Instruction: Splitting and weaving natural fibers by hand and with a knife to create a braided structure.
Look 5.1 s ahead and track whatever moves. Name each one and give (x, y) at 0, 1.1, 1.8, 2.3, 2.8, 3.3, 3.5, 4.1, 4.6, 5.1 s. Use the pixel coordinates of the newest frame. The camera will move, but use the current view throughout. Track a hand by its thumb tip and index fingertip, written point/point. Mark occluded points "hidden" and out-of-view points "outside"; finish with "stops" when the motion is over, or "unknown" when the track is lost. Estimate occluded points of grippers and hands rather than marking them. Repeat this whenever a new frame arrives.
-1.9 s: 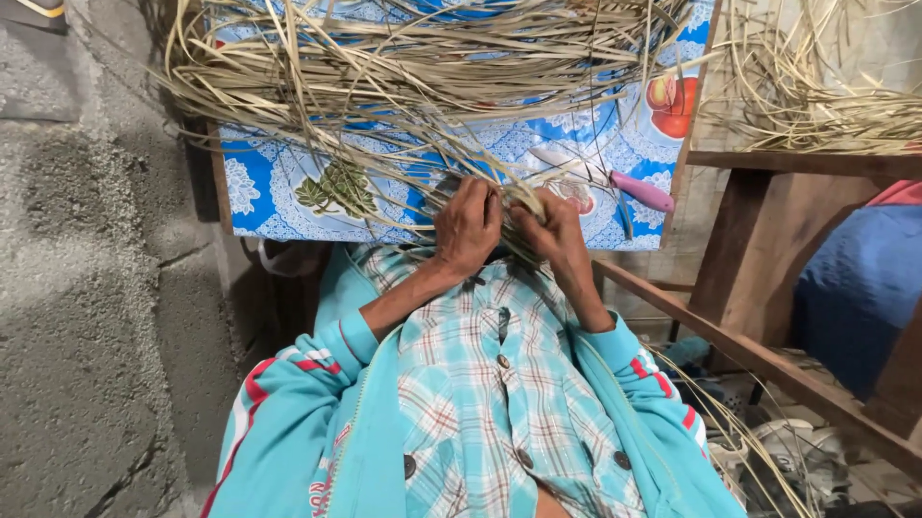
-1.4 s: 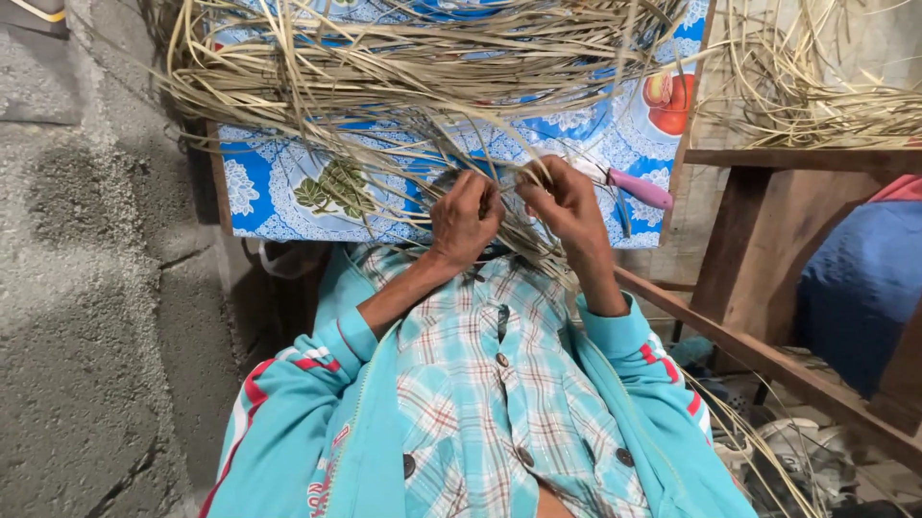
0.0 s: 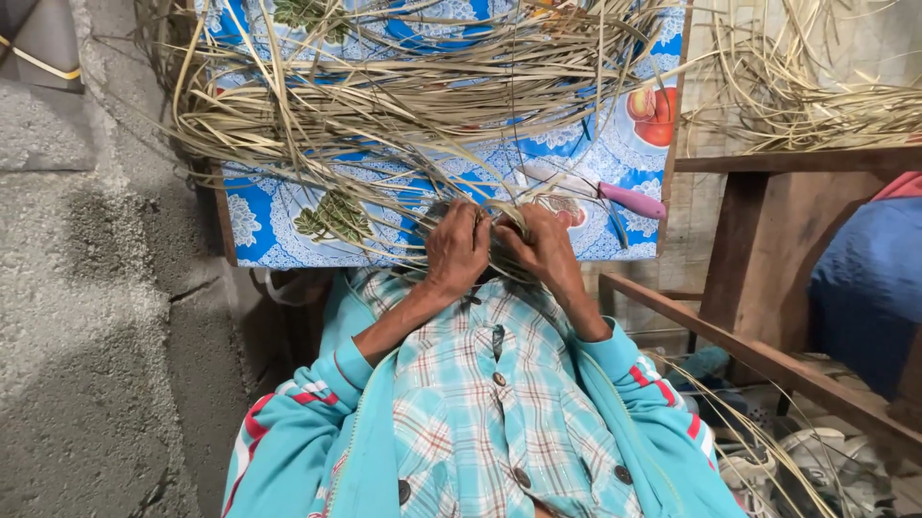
knife with pink handle: (596, 189) (596, 189) (596, 189) (596, 189) (596, 189) (596, 189) (596, 189) (623, 196) (596, 198) (607, 149)
braided bunch of fiber strips: (496, 227) (501, 247) (503, 236) (479, 232) (489, 218) (486, 216) (496, 220) (503, 241) stops
single long fiber strip: hidden hidden hidden hidden hidden hidden hidden hidden (564, 142) (585, 152)
left hand: (486, 220)/(482, 223) (492, 219)/(491, 228) (480, 207)/(483, 214) (476, 215)/(473, 213) (480, 209)/(480, 209) (368, 59)/(369, 66) (260, 12)/(236, 1) (586, 202)/(603, 184) (547, 156)/(556, 156) (563, 170)/(568, 171)
right hand: (498, 233)/(504, 230) (509, 260)/(506, 248) (794, 303)/(841, 306) (768, 250)/(770, 223) (485, 241)/(490, 225) (486, 238)/(484, 229) (499, 236)/(497, 223) (592, 196)/(597, 197) (591, 199)/(602, 196) (598, 154)/(596, 149)

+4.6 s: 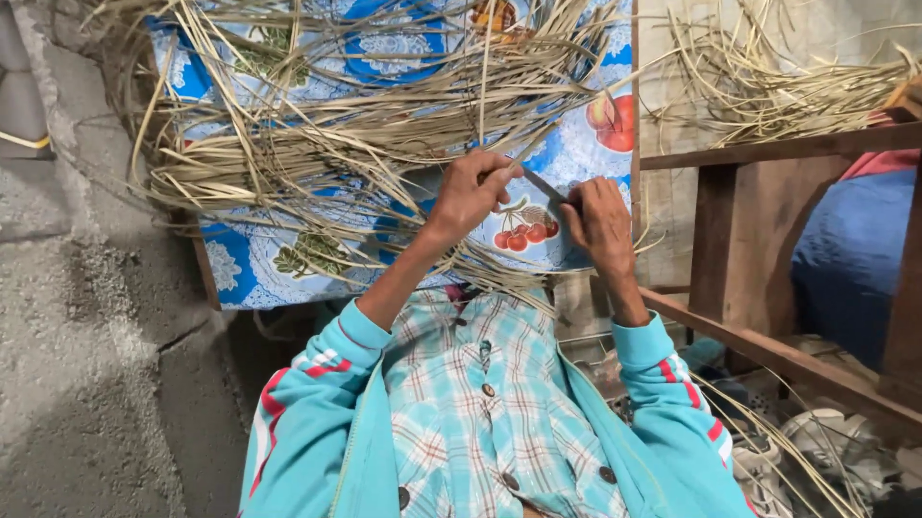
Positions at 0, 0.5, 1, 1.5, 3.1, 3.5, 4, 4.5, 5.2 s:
knife with pink handle: (566, 203) (566, 157) (559, 173) (572, 251) (559, 195) stops
single long fiber strip: (524, 154) (545, 162) (542, 179) (488, 170) (684, 113) (677, 195) (673, 178) (572, 165) (545, 174)
left hand: (510, 169)/(519, 167) (526, 180)/(532, 181) (525, 185)/(532, 185) (498, 144)/(502, 154) (476, 132)/(474, 139) (617, 190)/(629, 201) (588, 205)/(594, 204) (549, 188)/(554, 187) (436, 251)/(426, 264)
right hand: (561, 204)/(572, 200) (556, 163)/(554, 158) (554, 169)/(546, 181) (561, 232)/(567, 253) outside (614, 187)/(583, 166) (707, 189)/(673, 123) (551, 180)/(535, 177) (674, 77)/(662, 84)

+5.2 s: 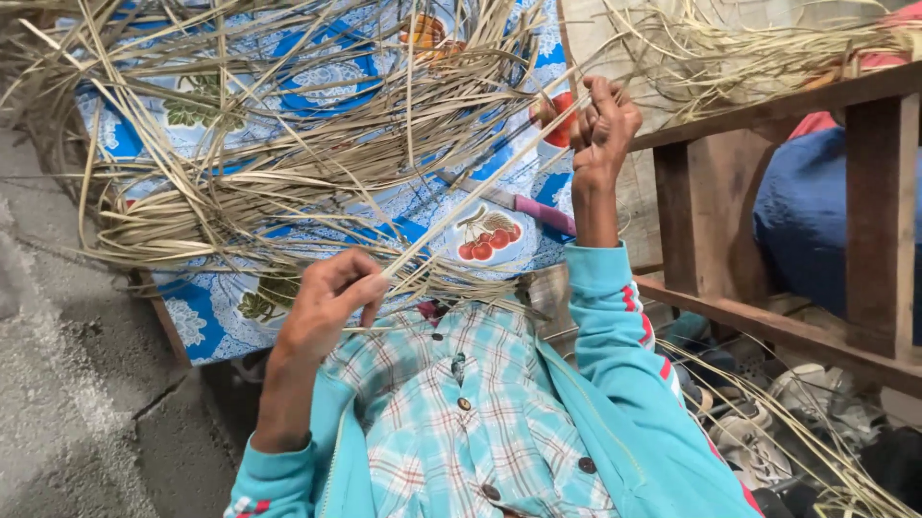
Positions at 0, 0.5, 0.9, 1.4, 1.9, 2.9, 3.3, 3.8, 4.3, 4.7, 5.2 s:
single long fiber strip: (487, 187) (482, 192) (480, 198) (437, 223) (392, 234) (391, 248) (385, 238) (387, 231) (391, 238) hidden hidden
left hand: (386, 280)/(379, 294) (362, 293)/(363, 305) (352, 300)/(359, 298) (407, 260)/(409, 259) (431, 267)/(432, 266) (415, 278)/(414, 281) (416, 279)/(415, 280) (415, 272)/(414, 274) (421, 269)/(422, 271) (415, 270)/(417, 271) (417, 263)/(420, 264)
right hand: (598, 75)/(589, 83) (610, 75)/(597, 85) (626, 80)/(615, 92) (460, 241)/(453, 232) (438, 256)/(439, 253) (430, 263)/(436, 260) (433, 251)/(436, 249) (426, 267)/(432, 266) (450, 229)/(453, 228) (426, 267)/(419, 262) (428, 278)/(430, 273)

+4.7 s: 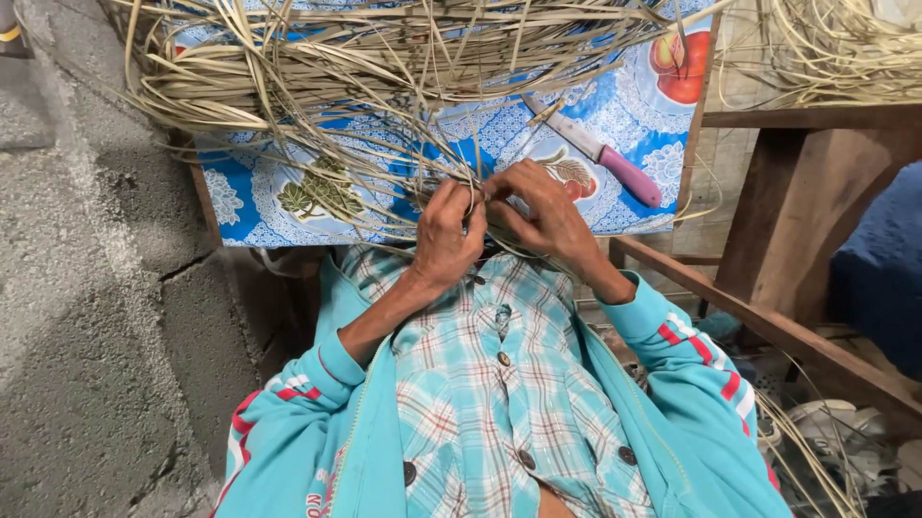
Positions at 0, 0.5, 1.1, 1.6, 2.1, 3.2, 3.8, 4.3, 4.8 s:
right hand: (492, 206)/(485, 198) (488, 217)/(493, 212) (537, 223)/(538, 222) (505, 219)/(504, 222) (503, 201)/(503, 190) (500, 228)/(507, 224) (510, 201)/(509, 195) (489, 213)/(496, 202) (506, 216)/(517, 213)

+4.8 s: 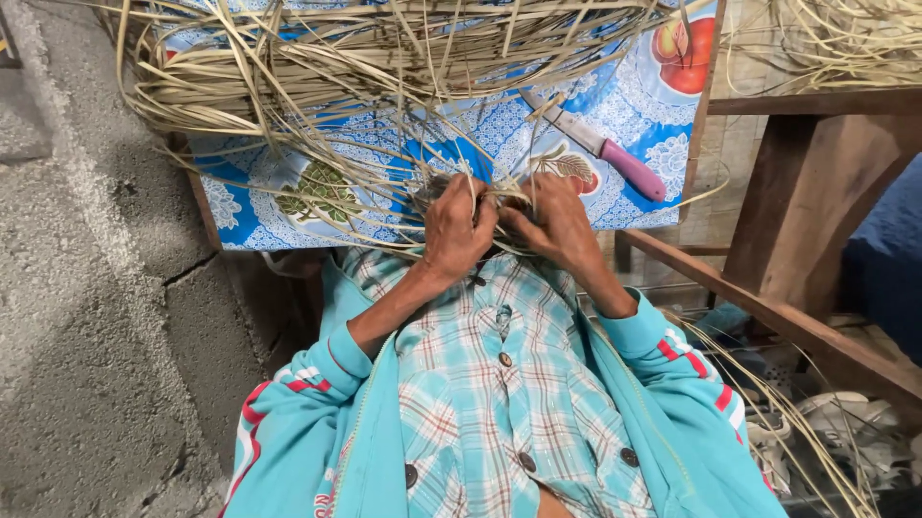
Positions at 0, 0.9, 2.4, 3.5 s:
braided bunch of fiber strips: (498, 206) (502, 207) (488, 205) (472, 212)
left hand: (489, 198)/(485, 199) (491, 205)/(489, 205) (473, 177)/(473, 175) outside
right hand: (506, 214)/(517, 210) (502, 202)/(495, 185) (852, 198)/(915, 187) (490, 216)/(486, 201)

